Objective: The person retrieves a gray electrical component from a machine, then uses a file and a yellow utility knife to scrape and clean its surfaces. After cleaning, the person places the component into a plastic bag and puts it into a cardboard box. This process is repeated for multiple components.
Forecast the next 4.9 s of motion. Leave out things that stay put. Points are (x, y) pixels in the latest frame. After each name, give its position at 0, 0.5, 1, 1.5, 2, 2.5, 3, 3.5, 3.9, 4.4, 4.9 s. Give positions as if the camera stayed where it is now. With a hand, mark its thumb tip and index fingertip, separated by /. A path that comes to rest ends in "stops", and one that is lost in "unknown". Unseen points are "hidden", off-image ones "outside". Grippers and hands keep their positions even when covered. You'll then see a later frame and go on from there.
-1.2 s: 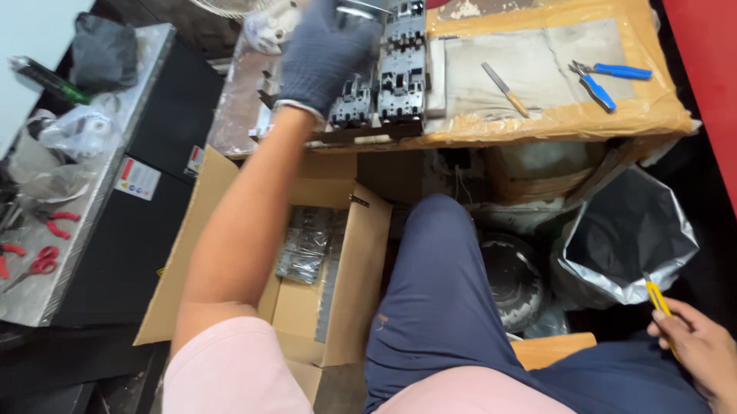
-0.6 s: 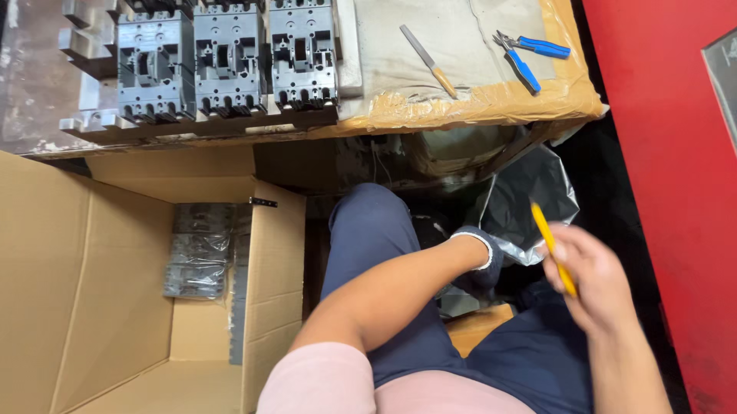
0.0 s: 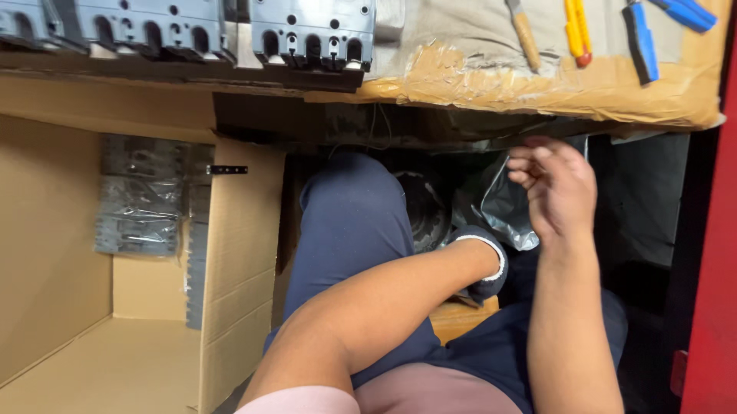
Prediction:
gray electrical component: (466, 297) (469, 299) (483, 294) (589, 280) (577, 359) (554, 276) (553, 286) (555, 286) (526, 388) (544, 356) (549, 341)
clear plastic bag: hidden hidden (562, 171) (610, 293) (624, 294) (584, 296) (563, 322) (555, 309) (567, 288) (595, 297) (569, 294)
left hand: (487, 288)/(481, 268) (493, 283)/(486, 266) (488, 263)/(482, 247) (606, 277)/(621, 274) (556, 354)/(586, 351) (526, 274)/(554, 267) (534, 283)/(553, 276) (540, 282)/(557, 279) (526, 373)/(538, 372) (540, 344)/(551, 336) (561, 339)/(577, 292)
right hand: (541, 151)/(530, 138) (482, 88)/(483, 77) (573, 177)/(568, 176) (642, 301)/(636, 291) (640, 310)/(642, 282) (584, 334)/(594, 304) (603, 336)/(583, 291) (585, 293)/(564, 290) (615, 285)/(586, 278) (647, 306)/(619, 282) (584, 288)/(556, 273)

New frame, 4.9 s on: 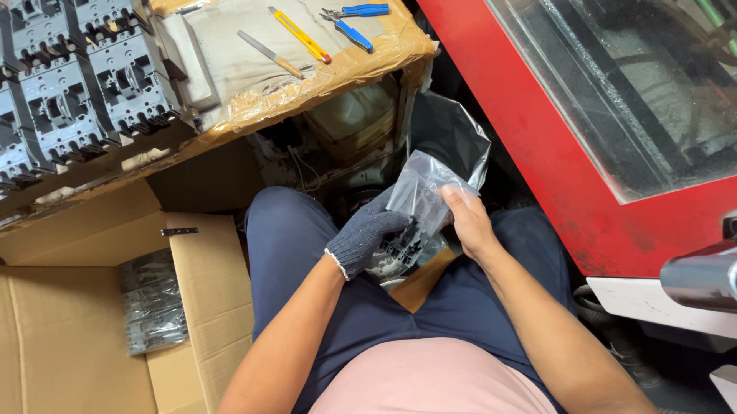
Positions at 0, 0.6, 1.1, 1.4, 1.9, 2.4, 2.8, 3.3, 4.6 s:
gray electrical component: (410, 228) (410, 217) (418, 213) (429, 209) (415, 236) (411, 249) (419, 220) (413, 229) (194, 377)
clear plastic bag: (426, 195) (416, 184) (419, 204) (425, 209) (414, 229) (410, 242) (419, 216) (413, 225) (196, 375)
left hand: (405, 218)/(414, 187) (402, 209)/(406, 194) (396, 196)/(404, 205) (402, 212)/(403, 210) (425, 223)/(429, 206) (389, 200)/(399, 186) (404, 218)/(408, 186) (409, 260)/(420, 237) (166, 373)/(155, 374)
right hand: (449, 190)/(434, 193) (423, 204)/(433, 203) (427, 201)/(437, 210) (446, 194)/(450, 205) (435, 218)/(440, 211) (430, 219)/(385, 242) (403, 238)/(416, 201) (415, 254)/(417, 209) (434, 239)/(436, 225)

